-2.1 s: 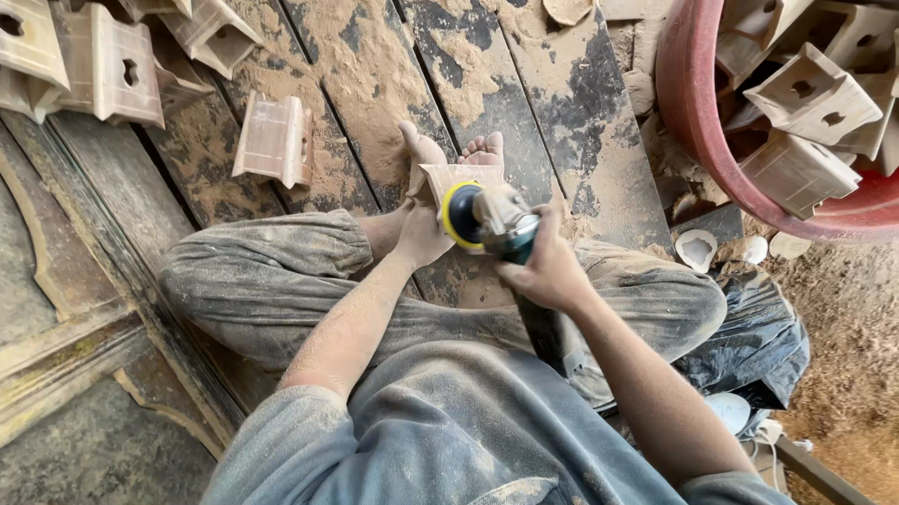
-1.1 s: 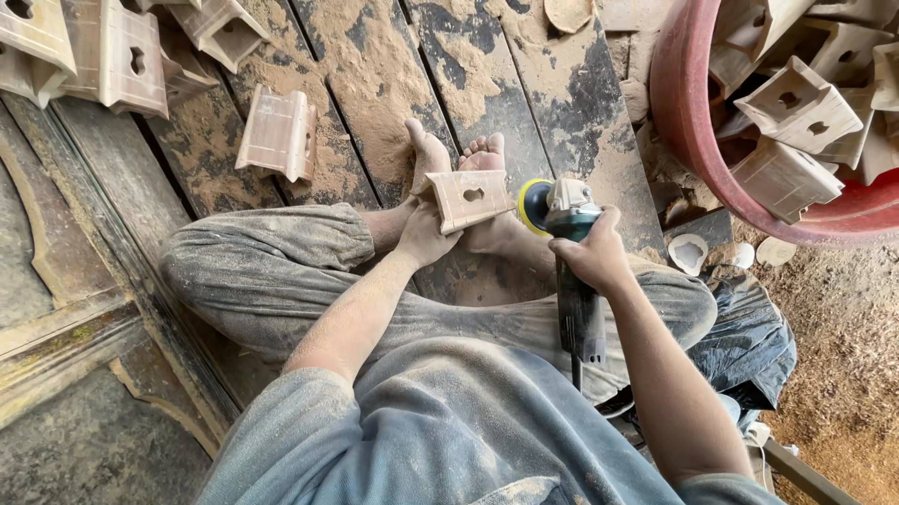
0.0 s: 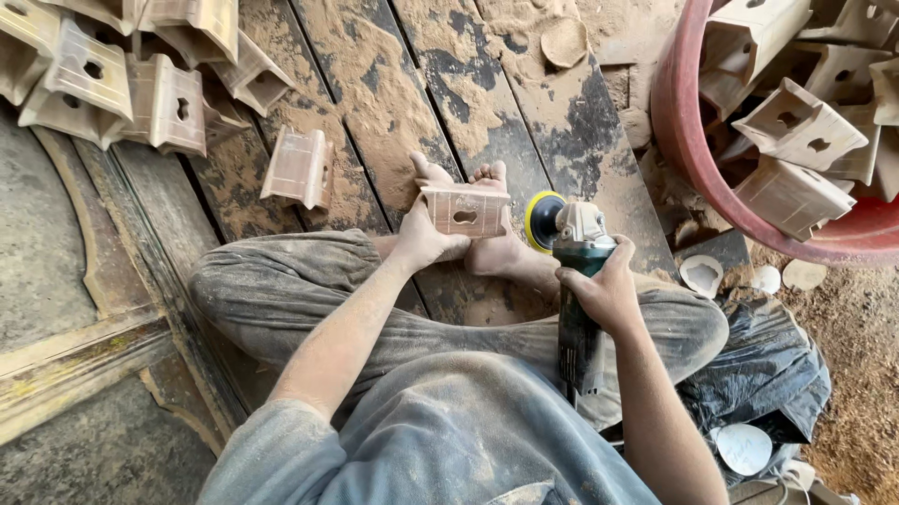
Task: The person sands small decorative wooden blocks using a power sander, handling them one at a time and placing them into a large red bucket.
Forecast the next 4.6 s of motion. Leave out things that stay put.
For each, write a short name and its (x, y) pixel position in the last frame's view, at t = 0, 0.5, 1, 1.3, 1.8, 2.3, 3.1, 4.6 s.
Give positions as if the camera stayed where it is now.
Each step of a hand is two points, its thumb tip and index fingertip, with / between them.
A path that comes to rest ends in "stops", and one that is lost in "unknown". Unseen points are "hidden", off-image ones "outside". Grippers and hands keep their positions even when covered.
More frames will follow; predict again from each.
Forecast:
angle grinder sander with yellow pad: (580, 261) (502, 235) (538, 237) (559, 245) (536, 253) (506, 273) (503, 282) (576, 269)
carved hollow wooden block: (466, 212) (442, 196) (466, 202) (466, 206) (454, 211) (468, 208) (471, 215) (466, 217)
left hand: (480, 233)/(450, 193) (472, 237)/(472, 220) (473, 237)/(471, 219) (475, 243)/(470, 229) (469, 251)/(465, 237) (455, 252)/(456, 244) (461, 253)/(456, 250) (473, 249)/(445, 203)
right hand: (563, 265)/(615, 239) (481, 245)/(517, 197) (521, 242)/(562, 208) (540, 246)/(581, 218) (520, 260)/(553, 221) (484, 288)/(514, 239) (485, 301)/(510, 253) (556, 273)/(605, 243)

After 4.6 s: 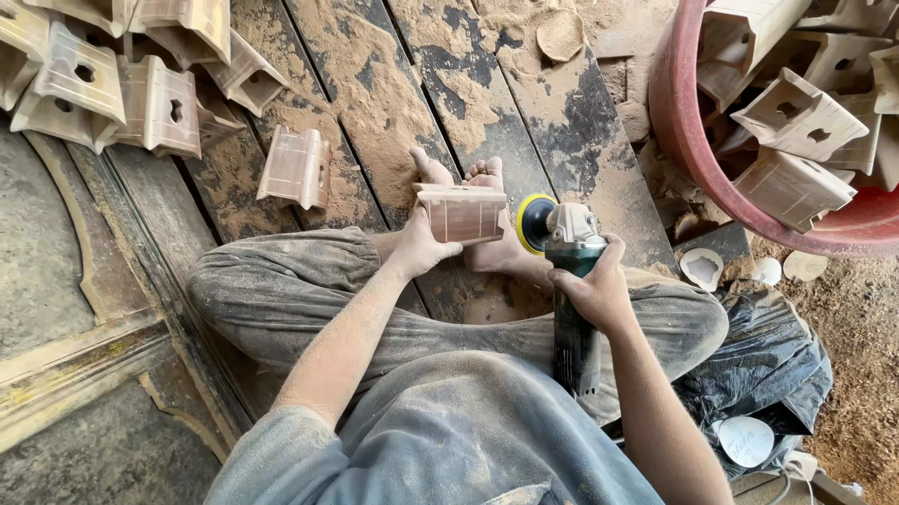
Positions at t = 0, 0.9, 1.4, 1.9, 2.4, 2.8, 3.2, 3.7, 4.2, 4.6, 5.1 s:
angle grinder sander with yellow pad: (573, 264) (526, 241) (523, 249) (539, 263) (501, 275) (559, 263) (501, 292) (569, 264) (495, 296) (579, 278) (572, 271)
left hand: (470, 246)/(441, 200) (466, 241)/(458, 222) (471, 248)/(461, 237) (463, 254)/(444, 251) (464, 256)/(450, 252) (468, 253)/(453, 247) (465, 252)/(457, 249) (469, 256)/(458, 245) (464, 251)/(459, 241) (469, 259)/(454, 235) (468, 244)/(456, 218)
right hand: (553, 268)/(602, 238) (504, 249)/(541, 207) (490, 263)/(533, 215) (514, 268)/(558, 230) (484, 292)/(508, 241) (537, 271)/(581, 238) (481, 310)/(510, 261) (553, 267)/(594, 239) (483, 316)/(502, 265) (559, 282)/(603, 252) (547, 269)/(603, 238)

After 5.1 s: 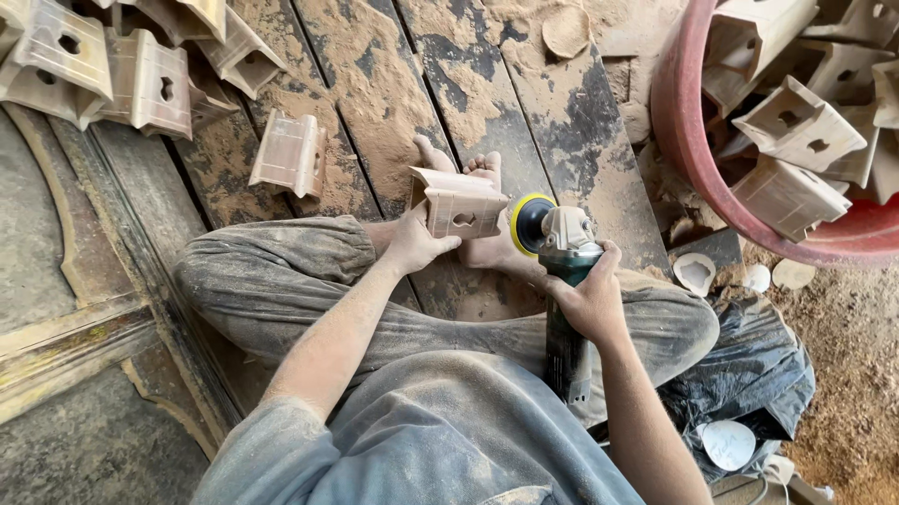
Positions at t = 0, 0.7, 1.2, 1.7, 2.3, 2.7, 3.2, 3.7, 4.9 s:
angle grinder sander with yellow pad: (569, 272) (581, 274) (610, 282) (600, 295) (596, 302) (608, 300) (613, 306) (593, 287) (513, 225)
carved hollow wooden block: (459, 205) (443, 209) (259, 100) (233, 96) (219, 147) stops
carved hollow wooden block: hidden hidden hidden (275, 334) (279, 351) (293, 335) outside (460, 214) (420, 182)
left hand: (464, 241)/(453, 213) (445, 235)/(439, 228) (209, 123)/(234, 143) (194, 100)/(182, 104) (310, 327)/(280, 336) (300, 344)/(315, 328) (52, 296)/outside (453, 215)/(442, 180) (473, 233)/(468, 210)
right hand: (545, 270)/(602, 241) (556, 278)/(611, 249) (584, 283)/(634, 254) (461, 175)/(442, 149) (463, 184)/(439, 168) (537, 248)/(560, 228) (593, 312)/(646, 280) (574, 296)/(621, 259) (494, 239)/(532, 191)

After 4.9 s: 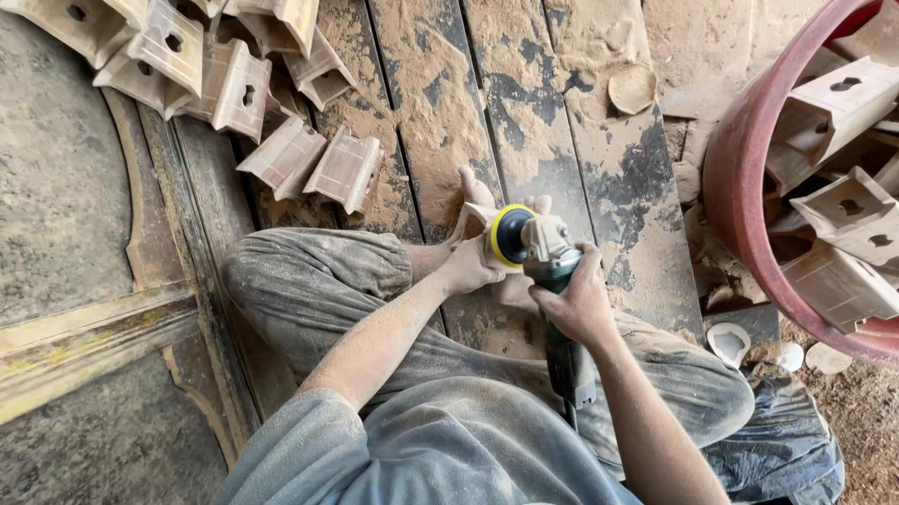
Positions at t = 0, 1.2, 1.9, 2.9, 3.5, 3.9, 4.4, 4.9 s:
angle grinder sander with yellow pad: (553, 276) (591, 302) (570, 311) (602, 313) (605, 314) (606, 331) (569, 285) (537, 270)
carved hollow wooden block: (475, 227) (502, 245) (500, 246) (508, 255) (505, 257) (508, 267) (500, 241) (479, 224)
left hand: (509, 274)/(507, 251) (502, 286)/(499, 265) (504, 285)/(492, 271) (500, 290)/(498, 270) (497, 294)/(498, 266) (513, 292)/(502, 245) (505, 265)/(510, 220) (499, 276)/(499, 248)
right hand: (533, 288)/(577, 246) (572, 310)/(617, 283) (543, 322)/(588, 286) (579, 319)/(625, 295) (581, 323)/(626, 295) (585, 333)/(643, 311) (545, 294)/(593, 252) (519, 279)/(558, 240)

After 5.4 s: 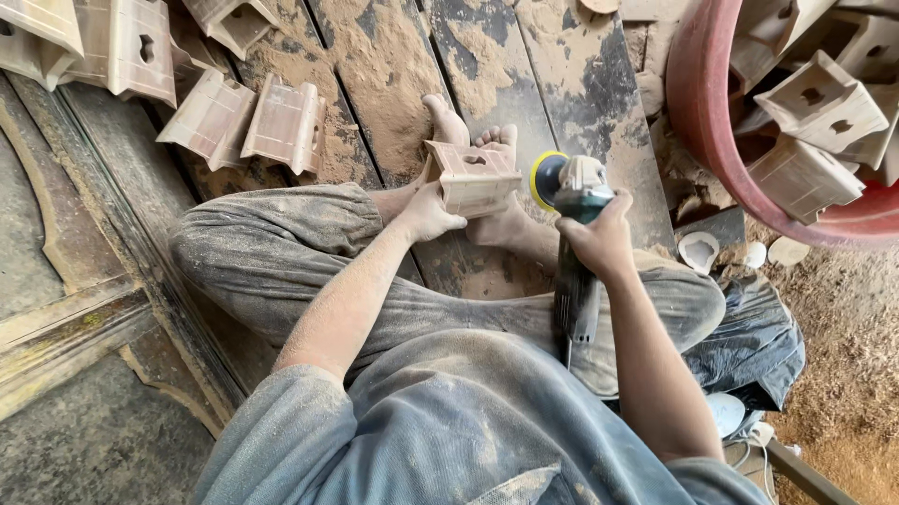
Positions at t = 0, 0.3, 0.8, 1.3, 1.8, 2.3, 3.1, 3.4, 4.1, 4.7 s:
angle grinder sander with yellow pad: (582, 217) (517, 234) (565, 235) (508, 253) (577, 237) (534, 250) (546, 248) (585, 270) (533, 215) (546, 210)
carved hollow wooden block: (472, 177) (458, 162) (471, 182) (472, 176) (474, 191) (466, 186) (472, 191) (475, 199) (451, 167) (461, 169)
left hand: (469, 220)/(467, 188) (472, 224)/(467, 207) (470, 220)/(465, 210) (466, 223)/(464, 214) (469, 223)/(467, 212) (469, 224)/(463, 213) (472, 227)/(462, 213) (480, 220)/(472, 196) (473, 210)/(474, 182) (471, 213)/(473, 192)
right hand: (560, 221)/(608, 194) (494, 253)/(533, 202) (542, 242)/(589, 208) (491, 269)/(521, 219) (559, 244)/(602, 217) (516, 268)/(548, 221) (526, 265)/(564, 223) (564, 276)/(612, 249) (510, 227)/(551, 176) (528, 221)/(568, 182)

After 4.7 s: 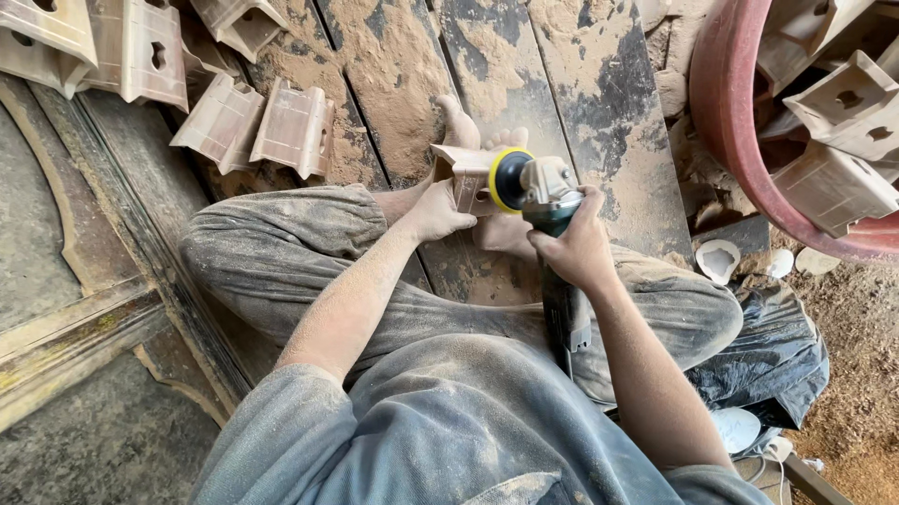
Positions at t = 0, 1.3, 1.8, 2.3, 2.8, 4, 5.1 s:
angle grinder sander with yellow pad: (553, 222) (556, 259) (556, 254) (512, 279) (586, 248) (597, 252) (586, 232)
carved hollow wooden block: (469, 177) (476, 191) (479, 194) (484, 195) (486, 197) (489, 183) (483, 183)
left hand: (479, 221)/(481, 199) (475, 232)/(470, 228) (479, 231)/(466, 230) (477, 236)/(471, 223) (484, 234)/(473, 220) (492, 218)/(466, 170) (481, 225)/(477, 199)
right hand: (534, 233)/(577, 193) (535, 274)/(575, 230) (537, 267)/(578, 227) (498, 298)/(529, 245) (566, 256)/(613, 226) (577, 257)/(634, 232) (564, 234)/(614, 206)

